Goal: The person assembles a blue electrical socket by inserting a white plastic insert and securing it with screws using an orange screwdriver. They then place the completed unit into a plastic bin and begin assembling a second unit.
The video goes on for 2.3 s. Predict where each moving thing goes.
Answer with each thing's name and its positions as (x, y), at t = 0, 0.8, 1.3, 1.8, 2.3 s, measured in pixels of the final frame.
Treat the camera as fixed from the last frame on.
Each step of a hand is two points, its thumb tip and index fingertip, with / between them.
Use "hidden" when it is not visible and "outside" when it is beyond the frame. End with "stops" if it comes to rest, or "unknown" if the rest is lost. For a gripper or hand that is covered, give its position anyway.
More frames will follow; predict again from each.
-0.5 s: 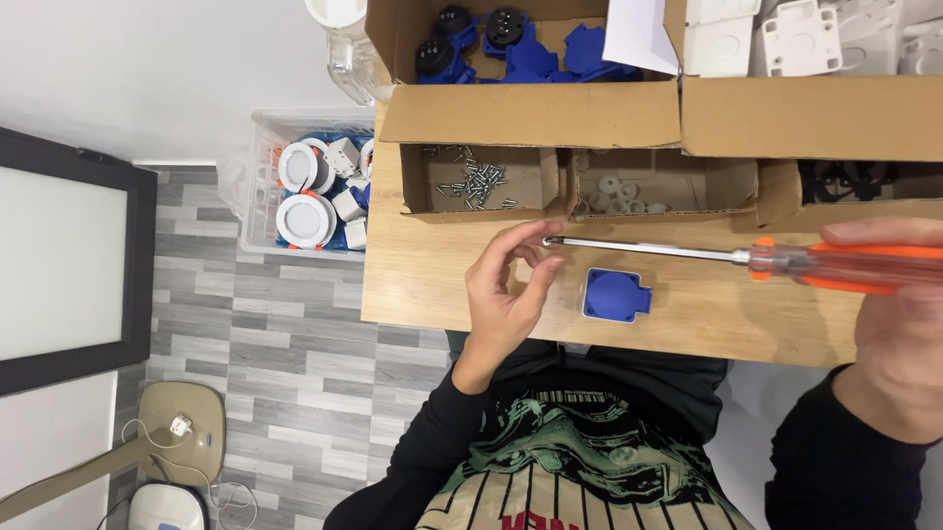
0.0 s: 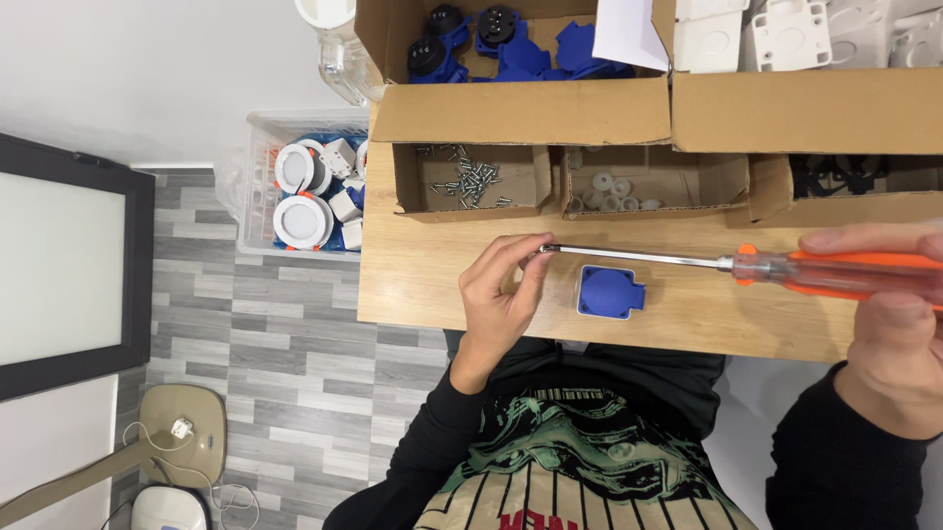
orange screwdriver: (763, 266) (827, 320) (773, 306) (741, 309) (744, 295)
small silver screw: (542, 249) (651, 317) (636, 294) hidden hidden
left hand: (549, 255)/(548, 239) (617, 333)/(634, 293) (618, 323)/(629, 288) stops
right hand: (910, 296)/(846, 262) (936, 361)/(856, 280) (820, 335)/(763, 268) (795, 291)/(697, 294) (658, 329)/(782, 281)

